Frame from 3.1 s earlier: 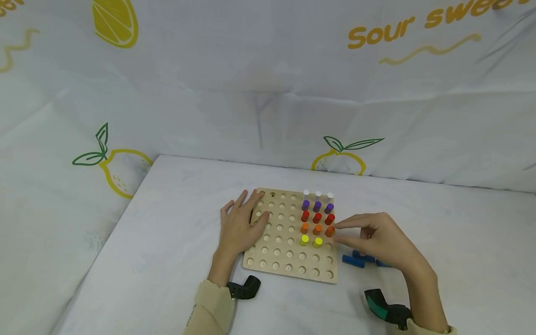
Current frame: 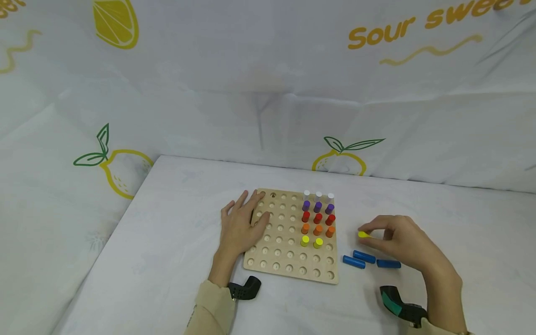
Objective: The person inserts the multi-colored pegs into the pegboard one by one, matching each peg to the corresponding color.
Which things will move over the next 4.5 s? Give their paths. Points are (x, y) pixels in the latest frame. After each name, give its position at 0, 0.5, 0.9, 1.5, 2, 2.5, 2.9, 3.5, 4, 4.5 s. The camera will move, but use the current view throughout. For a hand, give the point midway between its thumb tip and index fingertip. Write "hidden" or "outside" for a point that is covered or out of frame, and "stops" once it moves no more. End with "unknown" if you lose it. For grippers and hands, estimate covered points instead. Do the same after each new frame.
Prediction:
yellow peg: (365, 235) (351, 238) (341, 241) (333, 244) stops
right hand: (366, 240) (354, 242) (346, 246) (337, 250) (336, 252) (337, 253) (339, 250) (354, 259) (356, 263) (351, 265)

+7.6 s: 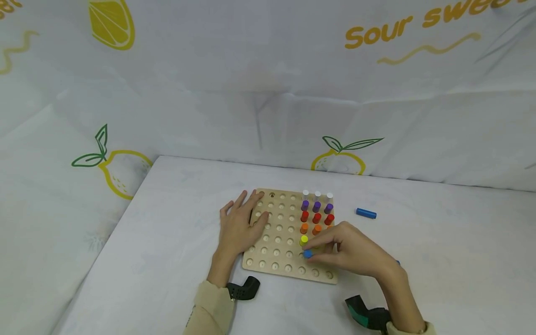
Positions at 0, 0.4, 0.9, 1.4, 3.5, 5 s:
blue peg: (366, 213) (366, 213) (366, 213) (366, 213) (365, 218) (351, 216)
right hand: (312, 261) (308, 264) (307, 263) (308, 262) (367, 221) (355, 220)

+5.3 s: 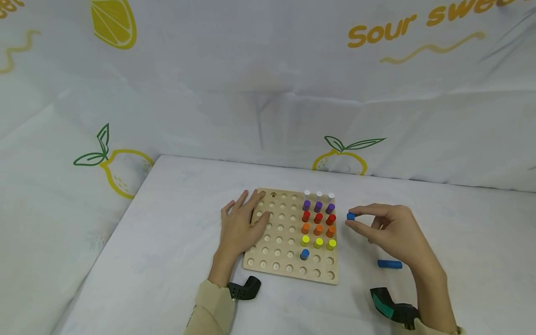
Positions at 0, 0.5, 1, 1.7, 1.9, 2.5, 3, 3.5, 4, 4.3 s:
blue peg: (351, 217) (345, 225) (335, 239) (321, 259) stops
right hand: (355, 223) (350, 231) (342, 245) (325, 265) (323, 265) (323, 266) (323, 265) (324, 263) (341, 258) (357, 255)

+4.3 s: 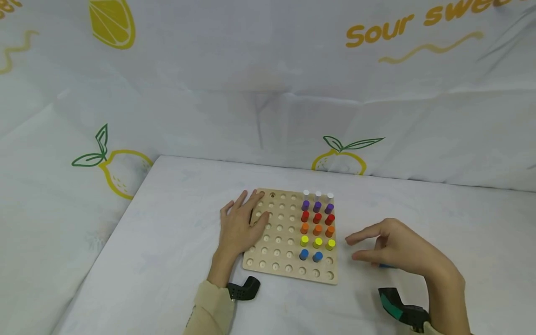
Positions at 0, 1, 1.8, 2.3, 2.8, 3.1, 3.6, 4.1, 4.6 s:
blue peg: (387, 266) (385, 264) (382, 241) (377, 242) (367, 242) (359, 244) (346, 249) (336, 255) (331, 260)
right hand: (356, 255) (387, 261) (381, 246) (376, 247) (366, 250) (359, 250) (349, 255) (341, 262) (335, 267)

